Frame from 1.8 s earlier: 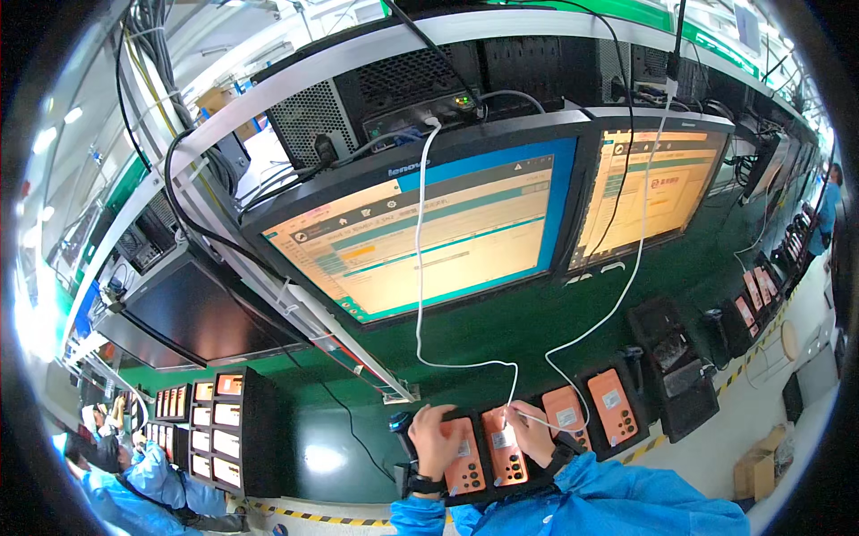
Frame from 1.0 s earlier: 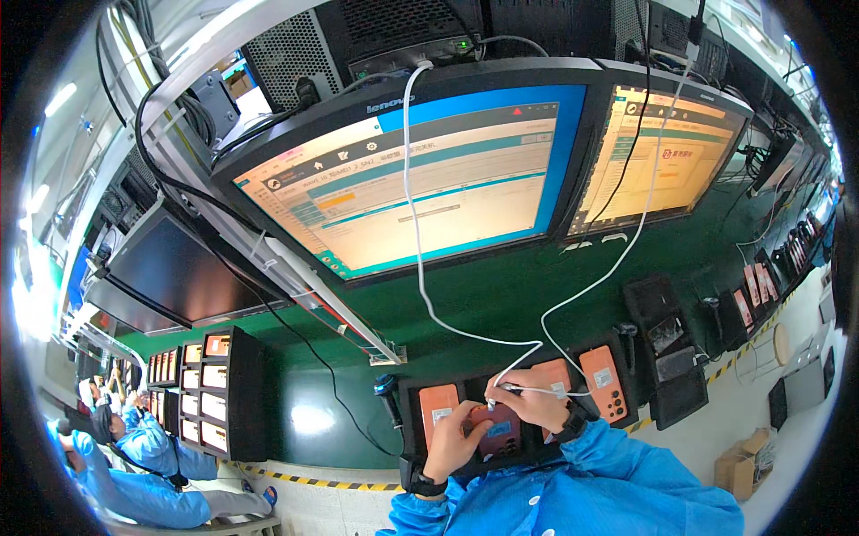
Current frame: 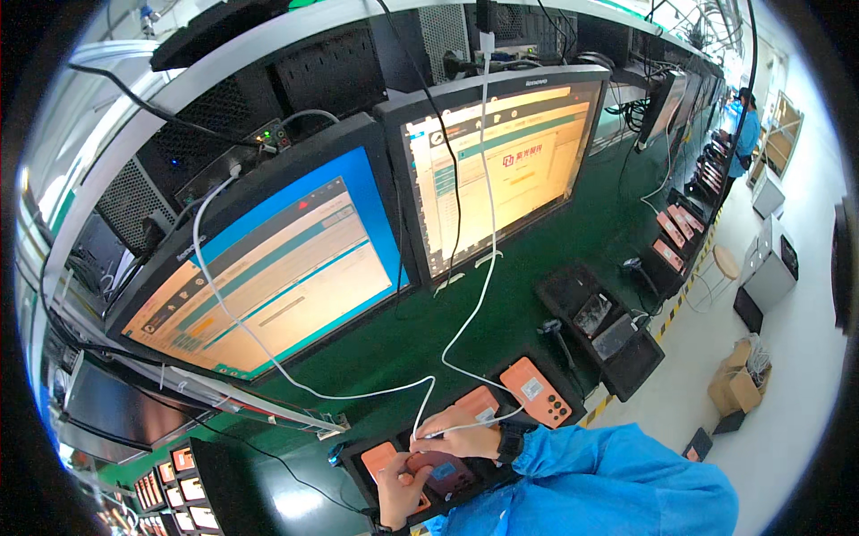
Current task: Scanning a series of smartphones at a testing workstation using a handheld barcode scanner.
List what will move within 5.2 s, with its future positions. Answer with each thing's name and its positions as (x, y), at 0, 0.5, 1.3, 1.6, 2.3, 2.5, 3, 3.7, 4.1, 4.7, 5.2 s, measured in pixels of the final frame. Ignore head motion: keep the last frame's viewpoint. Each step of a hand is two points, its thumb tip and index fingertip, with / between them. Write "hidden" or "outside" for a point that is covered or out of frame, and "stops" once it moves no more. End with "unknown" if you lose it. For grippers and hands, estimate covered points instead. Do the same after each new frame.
orange smartphone: (440, 470) (426, 440) stops
orange smartphone: (479, 407) (479, 407) (479, 407) (479, 407) (479, 407) (479, 407) (487, 420) (493, 430) (494, 437) (498, 442) (492, 434)
white USB cable: (279, 367) (268, 349) stops
white USB cable: (483, 295) (565, 253) (575, 230) (570, 261) (564, 237) (565, 231) (582, 214) (509, 242) (498, 258) (498, 261) (493, 246)
black handheld barcode scanner: (554, 338) (551, 330) (565, 335) (543, 405) (527, 404) (542, 375) (547, 357) hidden hidden hidden hidden
left hand: (430, 469)/(416, 457) (408, 429)/(389, 419) (404, 428)/(390, 424) (408, 425)/(393, 420) (407, 433)/(392, 424) (402, 434)/(386, 430) (492, 423)/(474, 417) (487, 417)/(475, 409) (495, 428)/(483, 422) (497, 436)/(485, 434) (466, 434)/(456, 430)
right hand: (416, 449)/(417, 444) (551, 335)/(549, 346) (568, 351)/(568, 341) (555, 435)/(560, 413) (544, 432)/(543, 410) (556, 402)/(564, 380) (542, 372)/(551, 362) (504, 381)/(498, 385) (496, 413)/(492, 411) (499, 430)/(495, 427) (472, 404)/(470, 399)

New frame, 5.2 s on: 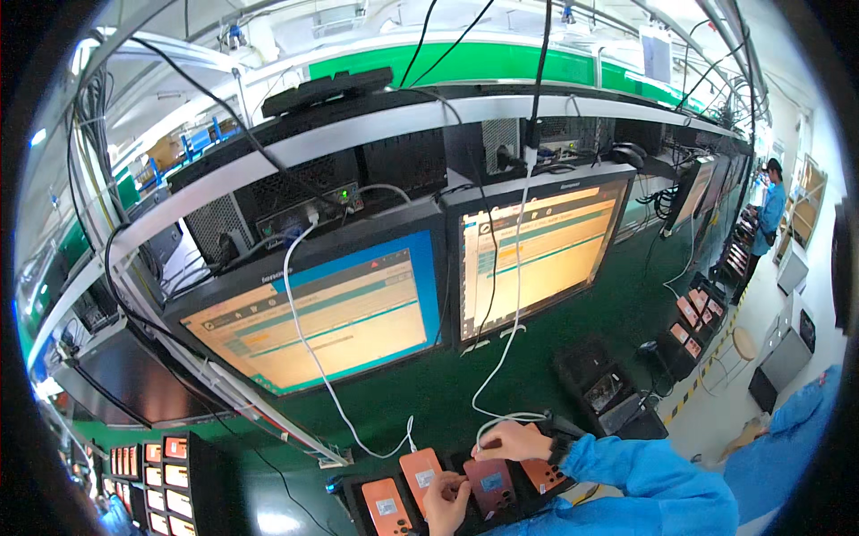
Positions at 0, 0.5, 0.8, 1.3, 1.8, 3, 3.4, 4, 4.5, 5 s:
orange smartphone: (490, 484) (476, 462) stops
white USB cable: (517, 319) (507, 356) stops
orange smartphone: hidden hidden (699, 303) (699, 303) (699, 303) (699, 303) (694, 304) (715, 291) (722, 290) (722, 290)
left hand: (465, 482)/(457, 477) (458, 495)/(457, 492) (480, 483)/(479, 477) (642, 488)/(641, 485) (702, 453)/(700, 453) (710, 366)/(705, 369) (696, 352)/(693, 354) (702, 315)/(710, 313) (712, 312)/(719, 309) (709, 313)/(719, 307)
right hand: (476, 456)/(475, 452) (503, 491)/(502, 472) (581, 526)/(582, 522) outside (666, 513)/(664, 511) (711, 324)/(709, 321) (687, 326)/(688, 306) (709, 285)/(696, 293) (713, 286)/(700, 299) (709, 278)/(699, 289)

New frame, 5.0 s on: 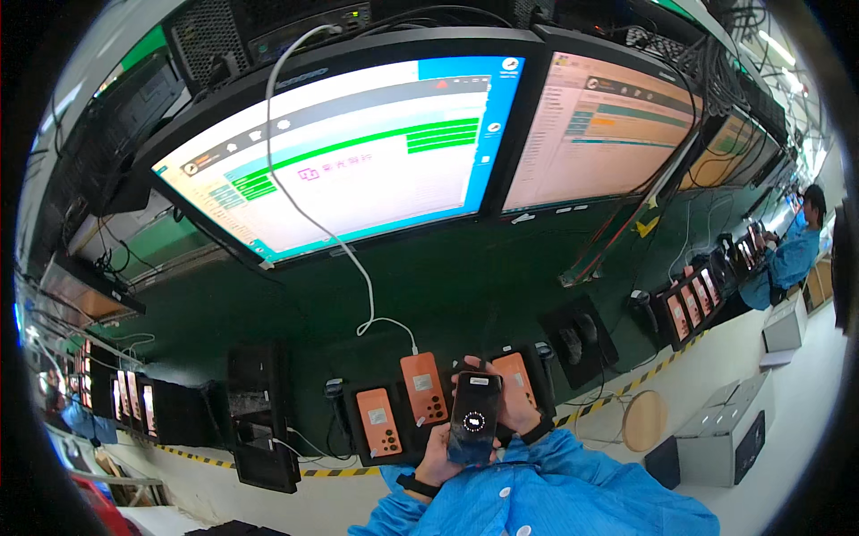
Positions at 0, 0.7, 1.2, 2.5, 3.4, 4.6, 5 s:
orange smartphone: (474, 419) (464, 424) (465, 421) (465, 402) (444, 427) (461, 404) (464, 402)
black USB cable: hidden (503, 328) (516, 326) hidden hidden (518, 355) (527, 341)
black handheld barcode scanner: (545, 359) (545, 359) (545, 359) (540, 359) (565, 352) (493, 400) (499, 399)
left hand: (453, 423)/(489, 425) (442, 427)/(478, 434) (445, 427)/(472, 427) (452, 429)/(457, 415) (457, 439)/(449, 426) (462, 414)/(449, 398) (462, 411)/(447, 394)
right hand: (505, 363)/(467, 367) (483, 360)/(475, 363) (482, 364)/(477, 366) (548, 348)/(538, 355) (558, 359)/(564, 350) (494, 414)/(496, 399) (499, 413)/(501, 393)

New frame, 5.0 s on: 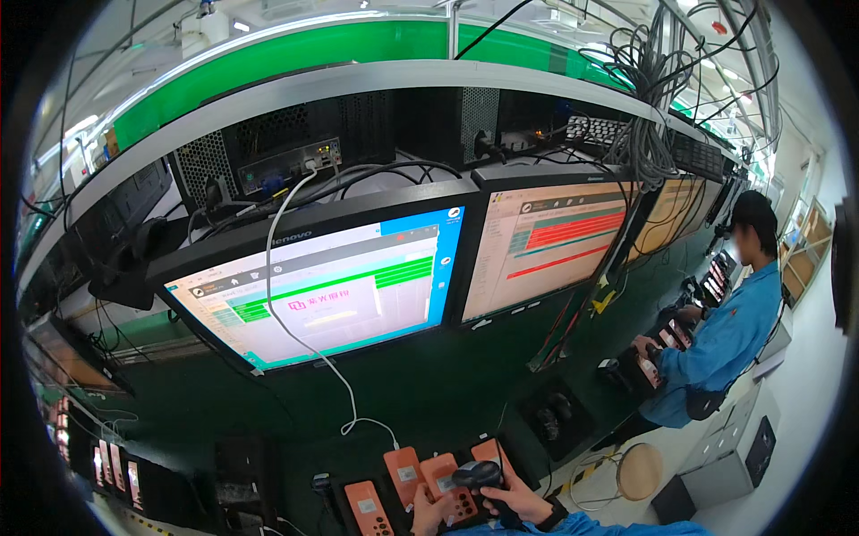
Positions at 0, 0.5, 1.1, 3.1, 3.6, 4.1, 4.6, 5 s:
orange smartphone: (448, 486) (450, 489) (450, 491) (438, 497) (448, 499) (464, 500) (461, 503) (450, 485)
black USB cable: (501, 426) (503, 431) (504, 429) (552, 377) (537, 387) (514, 420) (494, 416) (440, 412)
black handheld barcode scanner: (482, 480) (483, 482) (482, 483) (540, 419) (530, 429) (520, 438) stops
left hand: (449, 495)/(432, 481) (448, 497)/(434, 484) (450, 498)/(438, 489) (440, 499)/(431, 489) (454, 505)/(434, 503) (473, 508)/(452, 500) (466, 510)/(447, 504) (451, 483)/(440, 478)
right hand: (483, 492)/(483, 475) (484, 493)/(482, 482) (484, 495)/(482, 484) (530, 431)/(533, 426) (524, 435)/(516, 437) (476, 473)/(475, 470) (473, 478)/(473, 478) (484, 455)/(481, 451)

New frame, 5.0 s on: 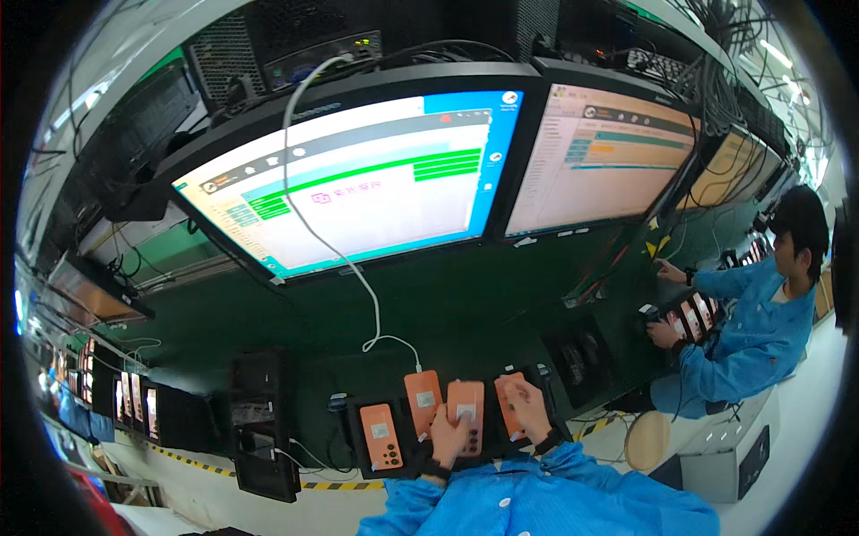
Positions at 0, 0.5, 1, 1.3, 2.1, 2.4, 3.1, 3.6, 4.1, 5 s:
orange smartphone: (466, 417) (535, 378) stops
white USB cable: (338, 255) (335, 246) (335, 249) (298, 259) (329, 270) (379, 259) (364, 267) (375, 284) (379, 263) (368, 263)
black phone tray: (447, 422) (447, 422) (447, 422) (453, 420) (509, 400) stops
black handheld barcode scanner: (338, 407) (338, 407) (338, 407) (338, 407) (338, 407) (338, 407) (343, 426) (370, 448) (346, 410) (334, 409)
left hand: (467, 415)/(456, 409) (429, 365)/(416, 363) (421, 378)/(418, 384) (370, 425)/(356, 422) (418, 439)/(412, 445) (445, 450)/(447, 442) (357, 438)/(355, 437) (382, 462)/(379, 467) (356, 423)/(344, 415) (384, 438)/(382, 428)
right hand: (505, 389)/(503, 384) (529, 405)/(529, 396) (544, 403)/(552, 391) (540, 411)/(559, 397) (559, 387)/(575, 370) (444, 435)/(434, 434) (418, 413)/(408, 423) (398, 418)/(398, 423) (374, 434)/(390, 423) (395, 412)/(390, 420)

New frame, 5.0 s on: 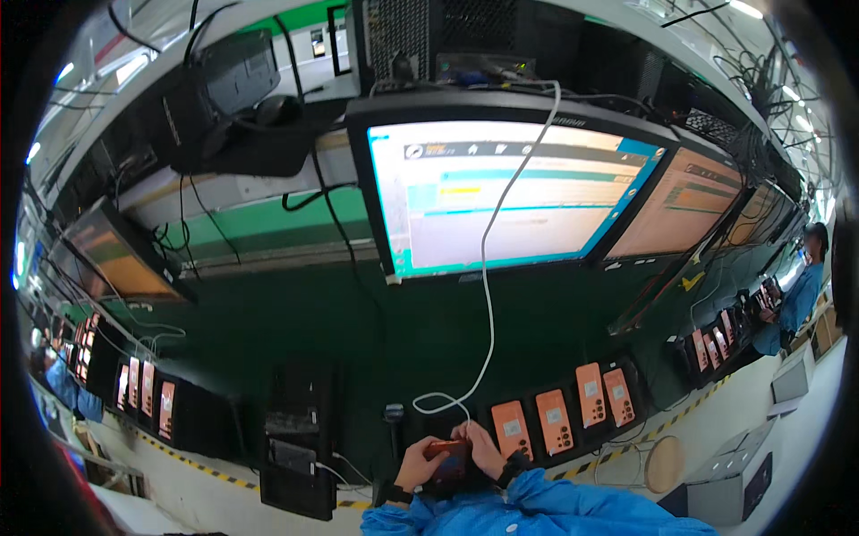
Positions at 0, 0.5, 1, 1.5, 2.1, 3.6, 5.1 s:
white USB cable: (156, 326) (156, 326) (156, 326) (156, 326) (156, 326) (156, 326) (186, 323)
white USB cable: (485, 275) (492, 289) (472, 297) (459, 351) (459, 351) (459, 351) hidden
orange smartphone: (447, 460) (448, 466) (448, 466) (447, 433) stops
left hand: (447, 455)/(443, 445) (451, 463)/(447, 455) (451, 464)/(449, 456) (443, 440)/(435, 432) (384, 535)/(383, 531) (137, 389)/(137, 383) (128, 405)/(126, 402)
right hand: (464, 428)/(456, 436) (452, 447)/(450, 442) (456, 456)/(454, 449) (523, 471)/(529, 455) (405, 510)/(404, 503) (161, 391)/(166, 375) (195, 431)/(203, 432)

